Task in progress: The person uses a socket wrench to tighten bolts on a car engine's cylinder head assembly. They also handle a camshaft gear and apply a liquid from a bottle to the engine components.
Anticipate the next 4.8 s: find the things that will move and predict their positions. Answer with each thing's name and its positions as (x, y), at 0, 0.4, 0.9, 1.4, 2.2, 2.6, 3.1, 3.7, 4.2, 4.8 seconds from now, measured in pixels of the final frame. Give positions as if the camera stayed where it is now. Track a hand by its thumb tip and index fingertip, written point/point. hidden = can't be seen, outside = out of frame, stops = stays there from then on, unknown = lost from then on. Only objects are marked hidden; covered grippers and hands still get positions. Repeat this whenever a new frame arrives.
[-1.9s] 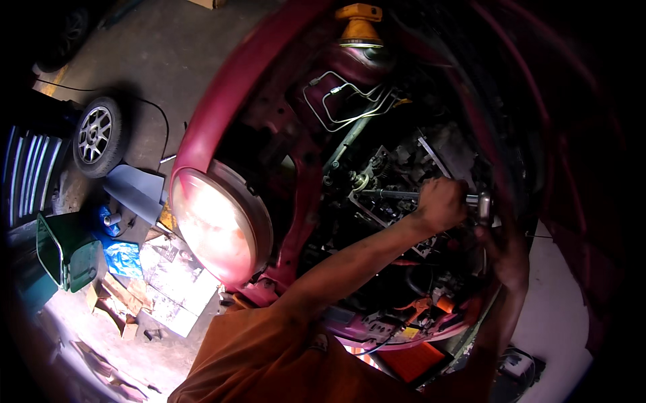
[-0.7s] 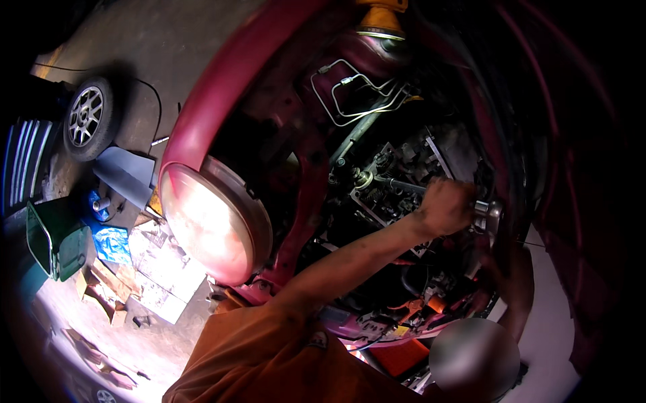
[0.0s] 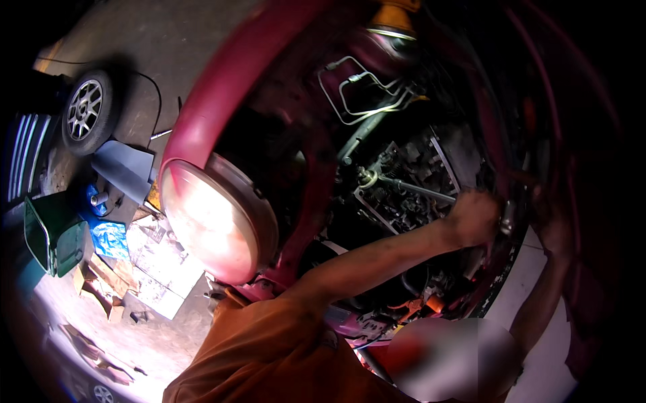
ratchet socket wrench with extension bar: (508, 217) (521, 216) (520, 229) (517, 250) (517, 238) (513, 241) (516, 220) (497, 229) (492, 218) (476, 192)
left hand: (495, 220)/(493, 213) (495, 234)/(498, 226) (499, 230)/(504, 225) (501, 230)/(504, 227) (499, 226)/(504, 216) (494, 225)/(500, 220) (491, 242)/(497, 234) (487, 237)/(492, 227) (482, 250)/(475, 234) (499, 191)/(495, 188)
right hand: (527, 199)/(523, 193) (548, 210)/(544, 205) (547, 254)/(551, 240) (533, 268)/(529, 261) (527, 254)/(519, 254) (521, 260)/(513, 272) (545, 242)/(524, 245) (496, 249)/(502, 233) (509, 194)/(522, 178) (514, 173)/(517, 167)

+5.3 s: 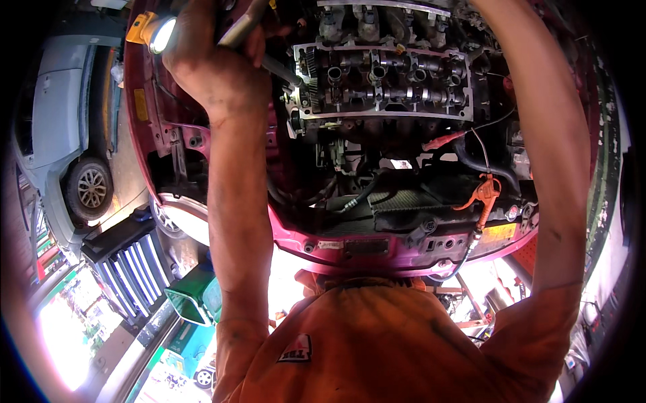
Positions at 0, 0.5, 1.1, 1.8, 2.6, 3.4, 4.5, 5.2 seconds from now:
ratchet socket wrench with extension bar: (247, 20) (244, 22) (286, 11) (301, 33) (274, 32) (268, 41) outside outside
left hand: outside outside (212, 10)/(247, 14) (229, 25)/(256, 6) (225, 32)/(255, 11) (200, 38)/outside outside outside

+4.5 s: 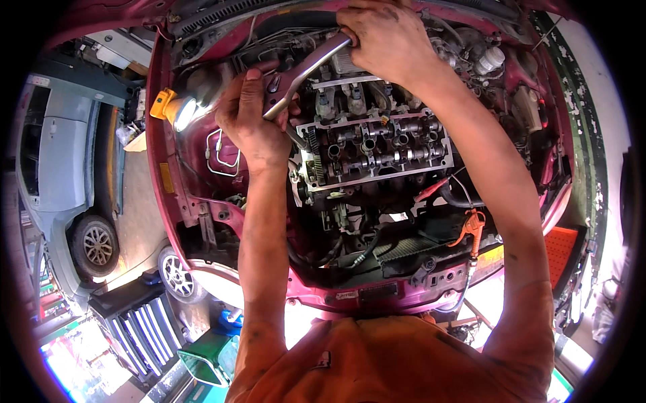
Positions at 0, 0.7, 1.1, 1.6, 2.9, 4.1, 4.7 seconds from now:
ratchet socket wrench with extension bar: (297, 77) (294, 75) (290, 80) (287, 73) (274, 68) (298, 109) (283, 101)
left hand: (247, 69)/(275, 64) (252, 77)/(265, 84) (253, 74)/(268, 79) (246, 70)/(267, 65) (241, 55)/(261, 53) (256, 103)/(274, 98) (242, 101)/(266, 109)
right hand: (352, 36)/(350, 25) (339, 30)/(338, 21) (343, 26)/(341, 17) (329, 16)/(323, 9) (319, 1)/outside (359, 50)/(358, 44) (327, 38)/(334, 29)

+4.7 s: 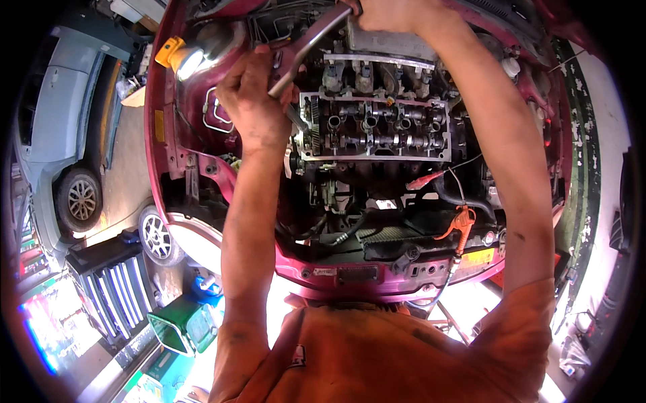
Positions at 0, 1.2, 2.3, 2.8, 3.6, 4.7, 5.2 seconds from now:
ratchet socket wrench with extension bar: (298, 55) (309, 63) (309, 78) (302, 76) (374, 61) (379, 80) (370, 78)
left hand: (258, 45)/(280, 58) (263, 56)/(281, 62) (266, 65)/(288, 79) (263, 69)/(280, 77) (328, 37)/(351, 53) (355, 74)/(362, 75) (333, 62)/(349, 73)
right hand: (354, 7)/(363, 0) (367, 19)/(364, 14) (371, 34)/(380, 27) (371, 36)/(379, 29) (445, 37)/(447, 32) (432, 40)/(427, 18) (436, 56)/(436, 46)

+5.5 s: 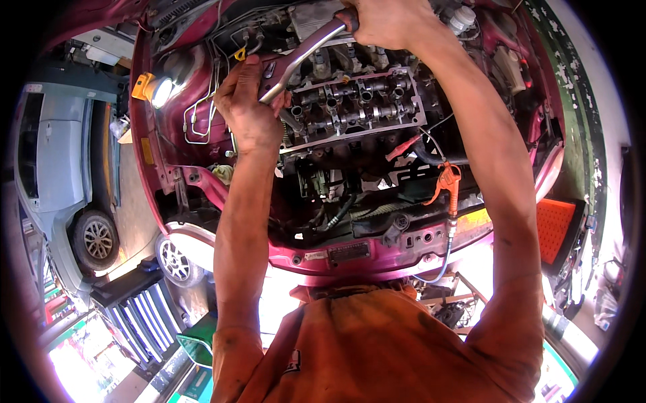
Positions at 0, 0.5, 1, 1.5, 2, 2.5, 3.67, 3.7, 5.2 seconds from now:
ratchet socket wrench with extension bar: (291, 63) (281, 42) (283, 35) (294, 71) (275, 46) (276, 50) (282, 28) (282, 30) (288, 27)
left hand: (249, 57)/(266, 64) (237, 35)/(260, 42) (243, 27)/(260, 35) (249, 58)/(265, 53) (239, 55)/(255, 49) (235, 52)/(251, 46) (241, 31)/(255, 28) (245, 33)/(260, 30) (251, 24)/(266, 27)
right hand: (351, 21)/(355, 11) outside outside (370, 46)/(375, 30) (321, 3)/outside outside outside outside outside

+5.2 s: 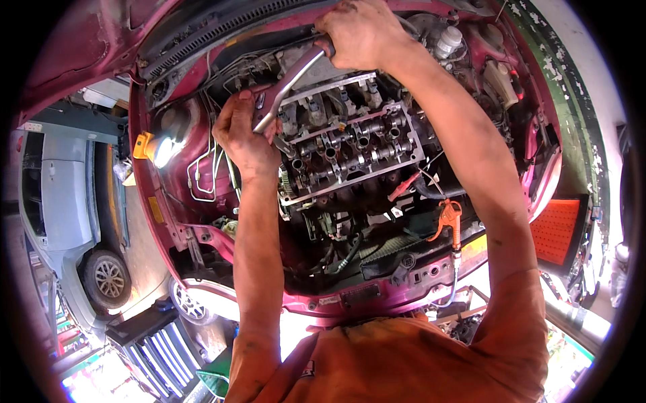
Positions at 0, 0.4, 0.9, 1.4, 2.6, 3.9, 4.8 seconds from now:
ratchet socket wrench with extension bar: (280, 92) (280, 95) (251, 66) (258, 78) (268, 83) (326, 61) (320, 60)
left hand: (242, 95)/(257, 96) (244, 97)/(256, 97) (207, 73)/(227, 65) (222, 76)/(237, 72) (229, 90)/(245, 81) (287, 56)/(304, 56) (278, 53)/(295, 57)
right hand: (329, 48)/(336, 40) (329, 48)/(337, 37) (307, 16)/(315, 7) (319, 32)/(323, 21) (318, 32)/(332, 25) (386, 30)/(387, 21) (390, 32)/(389, 22)

